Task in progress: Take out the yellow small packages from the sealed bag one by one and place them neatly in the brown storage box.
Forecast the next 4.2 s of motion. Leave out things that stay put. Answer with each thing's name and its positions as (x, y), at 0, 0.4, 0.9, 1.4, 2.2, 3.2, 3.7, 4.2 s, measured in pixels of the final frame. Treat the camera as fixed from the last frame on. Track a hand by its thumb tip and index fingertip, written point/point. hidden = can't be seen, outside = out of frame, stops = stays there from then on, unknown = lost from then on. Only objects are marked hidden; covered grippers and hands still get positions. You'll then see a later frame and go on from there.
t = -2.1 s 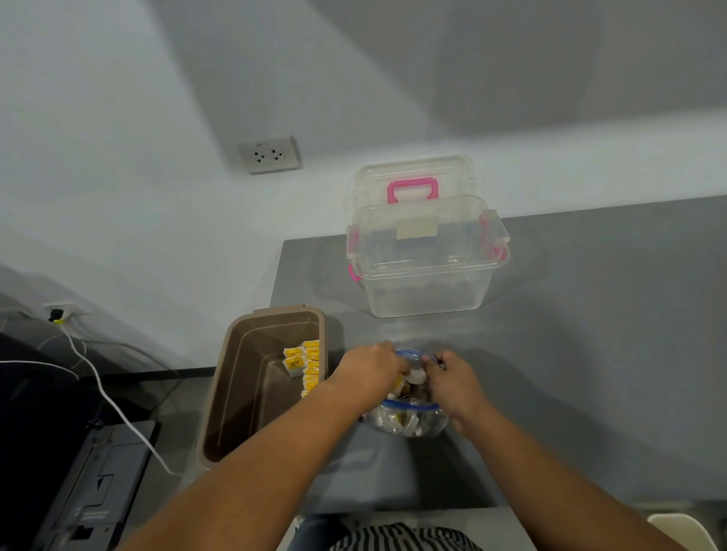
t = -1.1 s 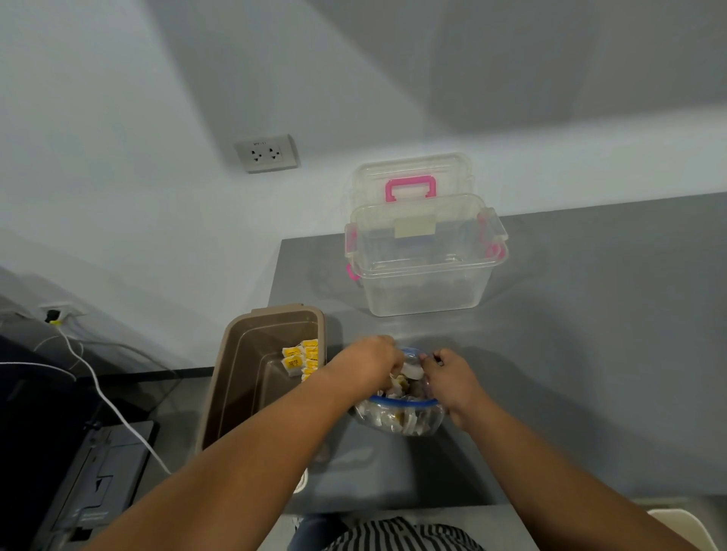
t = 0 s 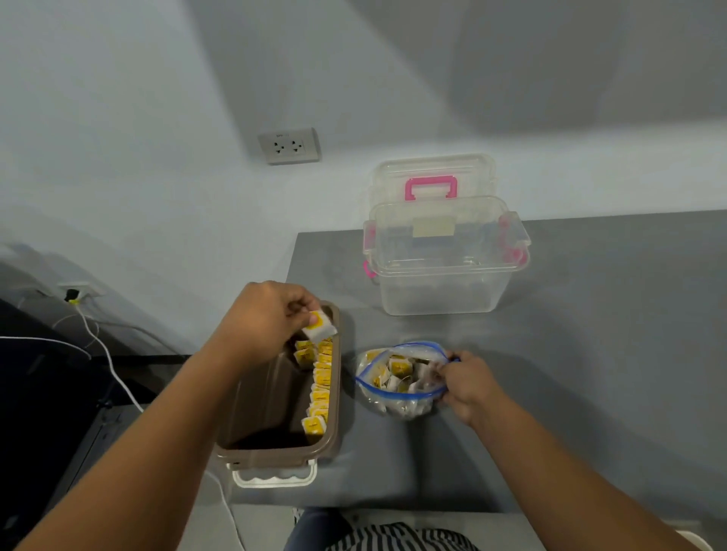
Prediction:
clear zip bag with blue seal: (401, 379) (399, 382) (396, 384) (395, 383) (417, 393) (413, 392) (409, 391) (395, 386)
small yellow and white packet: (319, 326) (296, 364) (300, 361) (304, 358) (304, 358) (304, 358) (304, 358) hidden
small yellow and white packet: hidden hidden hidden hidden hidden hidden (401, 363) (387, 331)
left hand: (314, 318)/(318, 313) (281, 347)/(293, 353) (296, 355)/(301, 358) (299, 339)/(306, 339) (408, 391)/(415, 386) (398, 372)/(408, 370) (398, 359)/(405, 352) (380, 325)/(378, 323)
right hand: (436, 375)/(435, 363) (431, 357)/(427, 361) (428, 350)/(425, 364) (428, 347)/(423, 361) (434, 358)/(429, 367) (434, 355)/(428, 363) stops

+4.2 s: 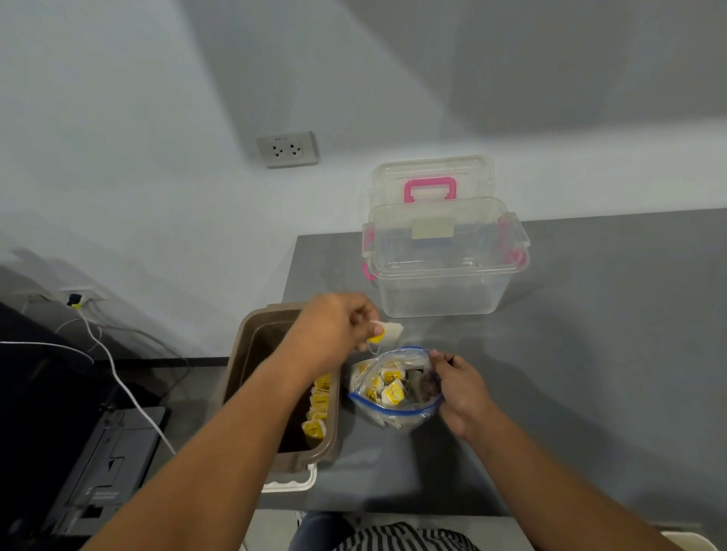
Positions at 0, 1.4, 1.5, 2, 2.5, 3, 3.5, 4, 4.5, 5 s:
clear zip bag with blue seal: (395, 389) (394, 393) (394, 393) (391, 395) (391, 394) (396, 396) (417, 403) (418, 404) (403, 394) (388, 389)
small yellow and white packet: (385, 334) (302, 364) stops
small yellow and white packet: hidden hidden hidden hidden hidden hidden hidden (412, 400) (394, 374) (296, 336)
left hand: (379, 329)/(377, 326) (296, 367)/(294, 358) (296, 374)/(286, 353) (284, 393)/(283, 386) (284, 381)/(281, 377) (385, 348)/(388, 343) (389, 394)/(386, 389) (401, 379)/(401, 385) (395, 363)/(395, 361) (289, 325)/(290, 326)
right hand: (430, 353)/(425, 363) (429, 361)/(423, 371) (428, 361)/(422, 372) (427, 363)/(420, 373) (428, 364)/(421, 373) (427, 364)/(420, 375) (432, 368)/(428, 379) (438, 370)/(432, 382) (432, 363)/(426, 372) (427, 360)/(419, 370)

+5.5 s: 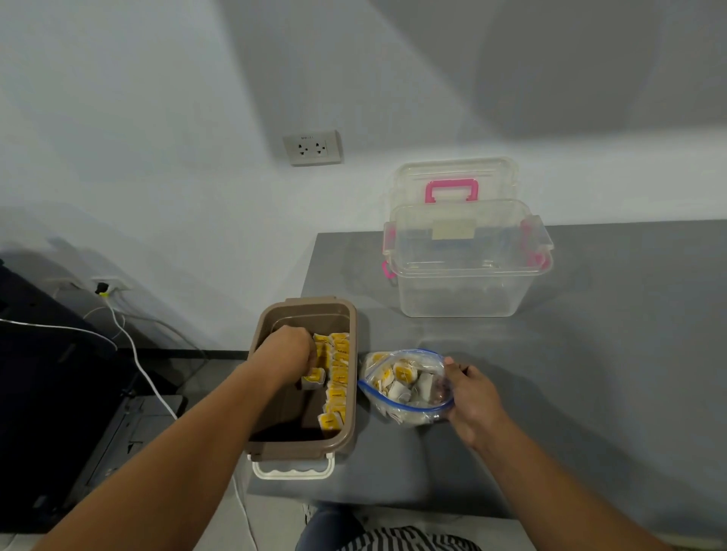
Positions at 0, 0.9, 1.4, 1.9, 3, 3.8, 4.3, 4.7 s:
clear zip bag with blue seal: (404, 387) (404, 390) (426, 393) (432, 399) (427, 394) (406, 384) stops
small yellow and white packet: hidden hidden hidden hidden (429, 378) (336, 316) (308, 378) (316, 377)
left hand: (303, 366)/(310, 368) (325, 334)/(330, 333) (412, 369)/(422, 371) (426, 377)/(422, 382) (414, 362)/(430, 361) (324, 308)/(325, 305) (297, 368)/(307, 372) (310, 362)/(312, 371)

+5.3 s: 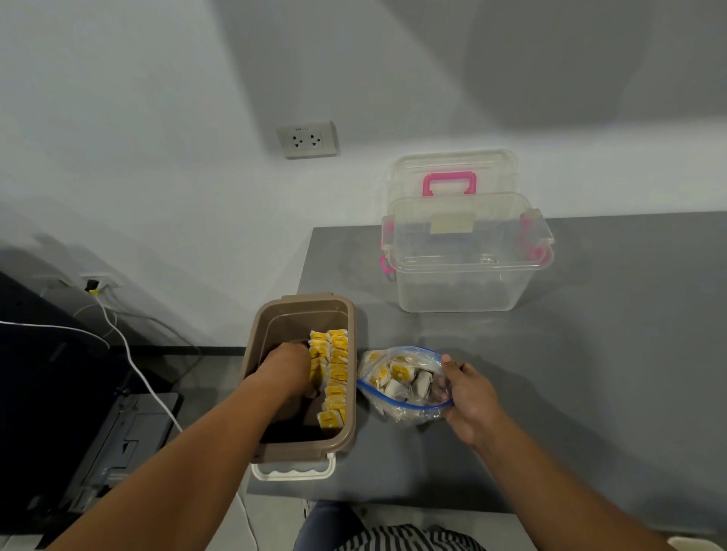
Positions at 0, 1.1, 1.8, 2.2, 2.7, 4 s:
clear zip bag with blue seal: (403, 385) (404, 384) (436, 384) (442, 400) (435, 397) (406, 389)
small yellow and white packet: hidden hidden hidden hidden (432, 385) (303, 372)
left hand: (313, 393)/(307, 368) (308, 362)/(296, 364) (416, 382)/(415, 374) (428, 389)/(432, 387) (425, 391)/(421, 393) (298, 355)/(302, 360)
right hand: (442, 360)/(432, 368) (439, 355)/(441, 369) (451, 398)/(442, 382) (457, 393)/(444, 388) (449, 385)/(438, 383) (434, 383)/(430, 380)

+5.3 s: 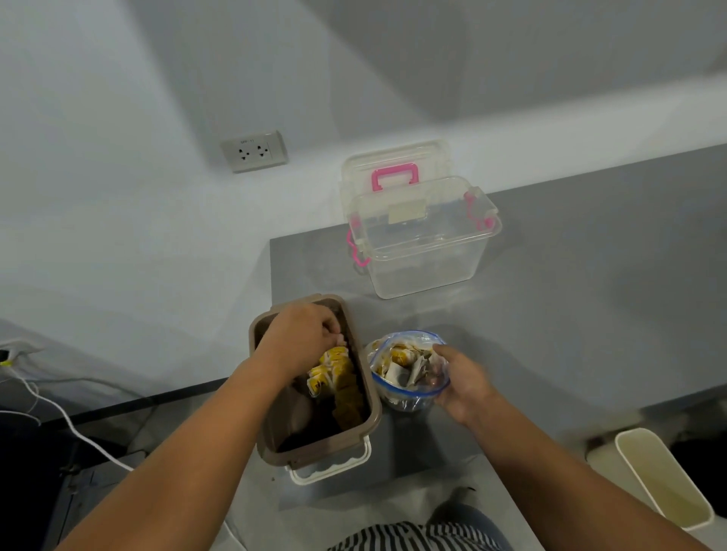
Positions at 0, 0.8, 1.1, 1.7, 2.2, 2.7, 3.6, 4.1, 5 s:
clear zip bag with blue seal: (407, 369) (440, 365) (441, 364) (433, 357) (413, 360) (409, 366) (407, 370) stops
small yellow and white packet: hidden hidden hidden (424, 333) (365, 320) (291, 335) (314, 396) (324, 402) (325, 414)
left hand: (341, 337)/(337, 336) (439, 371)/(428, 365) (439, 363)/(434, 352) (426, 335)/(429, 326) (355, 306)/(365, 299) (276, 323)/(282, 321) (307, 384)/(311, 384) (320, 390)/(313, 383) (321, 398)/(309, 388)
right hand: (430, 352)/(423, 354) (445, 339)/(436, 344) (448, 339)/(437, 347) (440, 330)/(433, 341) (434, 332)/(426, 341) (432, 339)/(424, 350) (430, 346)/(423, 353) stops

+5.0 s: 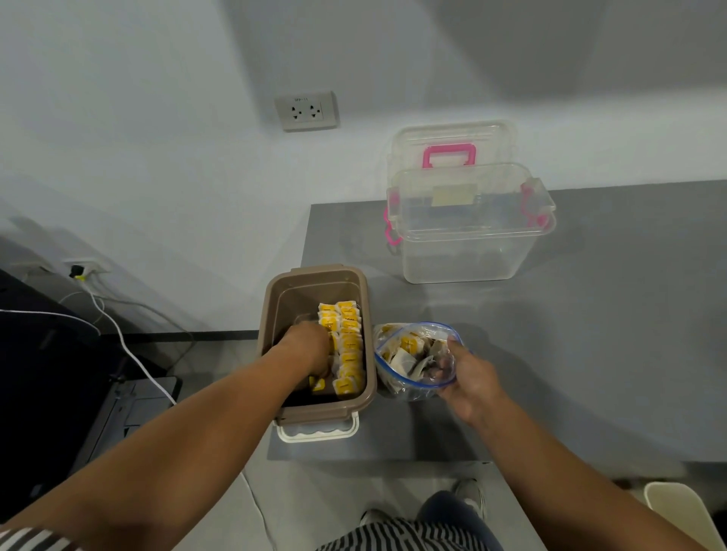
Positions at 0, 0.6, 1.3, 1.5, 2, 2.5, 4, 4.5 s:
clear zip bag with blue seal: (415, 359) (416, 358) (442, 359) (441, 361) (443, 359) (441, 355) (414, 353) (414, 355)
small yellow and white packet: (326, 382) (329, 363) (329, 363) (329, 363) (329, 363) (329, 363) hidden hidden
small yellow and white packet: hidden hidden hidden hidden (441, 340) (436, 346) (326, 361) (327, 364)
left hand: (325, 366)/(316, 354) (316, 347)/(304, 342) (436, 362)/(423, 350) (435, 379)/(419, 359) (431, 347)/(430, 356) (437, 347)/(437, 338) (313, 351)/(321, 357) (324, 353)/(325, 354)

